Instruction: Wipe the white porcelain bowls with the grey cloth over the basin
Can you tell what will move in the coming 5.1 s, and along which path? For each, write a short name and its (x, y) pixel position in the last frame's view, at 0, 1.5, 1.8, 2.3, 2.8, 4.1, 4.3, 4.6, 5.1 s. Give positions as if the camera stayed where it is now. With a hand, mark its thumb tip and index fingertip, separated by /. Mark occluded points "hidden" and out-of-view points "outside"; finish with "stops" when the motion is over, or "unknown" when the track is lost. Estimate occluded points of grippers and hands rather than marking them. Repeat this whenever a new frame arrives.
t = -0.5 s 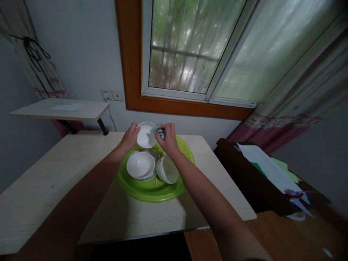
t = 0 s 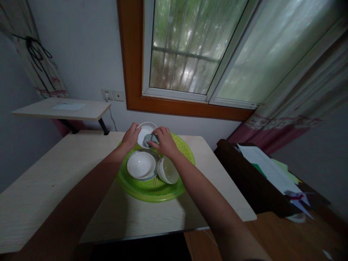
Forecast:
grey cloth: (151, 139) (163, 139) (165, 136) (167, 136) (146, 141) (146, 137) (147, 137) (148, 136) (144, 141)
right hand: (149, 142)/(151, 135) (171, 127)/(173, 131) (173, 127)/(175, 130) (169, 127)/(171, 131) (151, 139)/(148, 138) (142, 148)/(142, 144) (143, 149)/(145, 144) (144, 149)/(146, 141) (139, 156)/(139, 143)

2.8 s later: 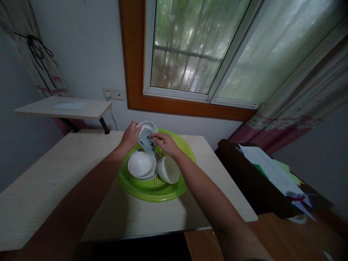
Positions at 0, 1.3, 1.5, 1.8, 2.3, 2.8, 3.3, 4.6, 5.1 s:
grey cloth: (147, 141) (147, 137) (148, 136) (149, 136) (145, 141) (148, 139) (155, 135) (153, 138) (142, 143)
left hand: (141, 127)/(140, 125) (141, 127)/(140, 124) (142, 128)/(142, 126) (141, 127)/(141, 125) (140, 127)/(140, 124) (140, 126)/(141, 123) (141, 134)/(142, 127) (143, 130)/(141, 125) (142, 129)/(140, 125)
right hand: (152, 139)/(149, 138) (143, 148)/(143, 144) (144, 148)/(146, 143) (145, 148)/(147, 140) (140, 156)/(140, 142) (147, 151)/(146, 142) (156, 141)/(152, 138) (148, 144)/(151, 144) (145, 149)/(140, 139)

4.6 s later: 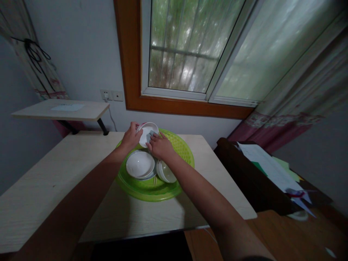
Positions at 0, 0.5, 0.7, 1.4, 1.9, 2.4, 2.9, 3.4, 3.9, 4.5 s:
grey cloth: (151, 138) (141, 144) (143, 140) (142, 141) (146, 137) (150, 137) (143, 141) (144, 137) (147, 135) (145, 139)
right hand: (146, 144)/(149, 144) (143, 149)/(139, 139) (140, 149)/(139, 139) (144, 142)/(139, 143) (137, 153)/(141, 138) (139, 151)/(149, 141) (137, 156)/(139, 144) (144, 147)/(140, 139) (148, 145)/(144, 143) (143, 146)/(143, 144)

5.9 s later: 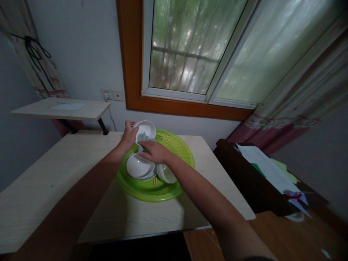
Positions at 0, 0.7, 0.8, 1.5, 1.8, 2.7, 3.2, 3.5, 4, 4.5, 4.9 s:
grey cloth: (143, 139) (150, 131) (149, 133) (151, 134) (150, 134) (151, 134) (144, 139) (140, 141) (151, 134) (151, 137) (143, 143)
right hand: (140, 155)/(139, 143) (146, 144)/(146, 139) (145, 145)/(144, 141) (145, 144)/(145, 143) (143, 145)/(145, 142) (147, 144)/(146, 143) (139, 152)/(138, 144) (139, 153)/(137, 141) (145, 148)/(148, 140) (143, 149)/(147, 137) (144, 155)/(139, 142)

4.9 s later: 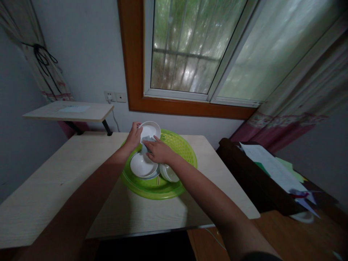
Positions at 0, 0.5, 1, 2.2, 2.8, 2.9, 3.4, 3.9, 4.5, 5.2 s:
grey cloth: (147, 143) (152, 139) (156, 135) (153, 138) (145, 145) (145, 144) (150, 142) (146, 147) (160, 136) (164, 134)
right hand: (147, 154)/(143, 142) (151, 151)/(147, 142) (154, 147)/(151, 139) (151, 147)/(151, 136) (143, 158)/(140, 137) (143, 157)/(140, 137) (149, 151)/(151, 138) (147, 154)/(142, 140) (161, 136)/(160, 135) (158, 134)/(156, 129)

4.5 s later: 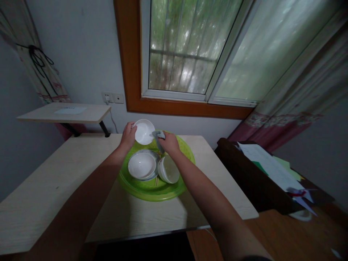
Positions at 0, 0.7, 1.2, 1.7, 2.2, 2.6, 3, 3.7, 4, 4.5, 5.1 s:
white porcelain bowl: (144, 132) (149, 140) (149, 139) (150, 140) (146, 135) (150, 139) (149, 138) (150, 138) (152, 141) (153, 139) (150, 136)
grey cloth: (158, 137) (161, 135) (160, 139) (162, 141) (162, 138) (158, 139) (157, 137) (155, 142) (155, 144) (156, 143) (154, 138)
left hand: (136, 127)/(137, 125) (144, 133)/(147, 129) (144, 133)/(146, 129) (146, 136)/(148, 130) (141, 131)/(142, 126) (146, 135)/(147, 129) (146, 134)/(147, 128) (147, 136)/(149, 129) (148, 142)/(153, 132) (145, 140)/(149, 127) (140, 139)/(148, 129)
right hand: (159, 137)/(158, 136) (155, 134)/(154, 130) (161, 131)/(156, 128) (162, 135)/(155, 133) (167, 134)/(163, 137) (164, 133)/(159, 134) (164, 137)/(158, 128) (159, 137)/(156, 130) (161, 140)/(158, 137) (162, 137)/(160, 136) (157, 140)/(154, 129)

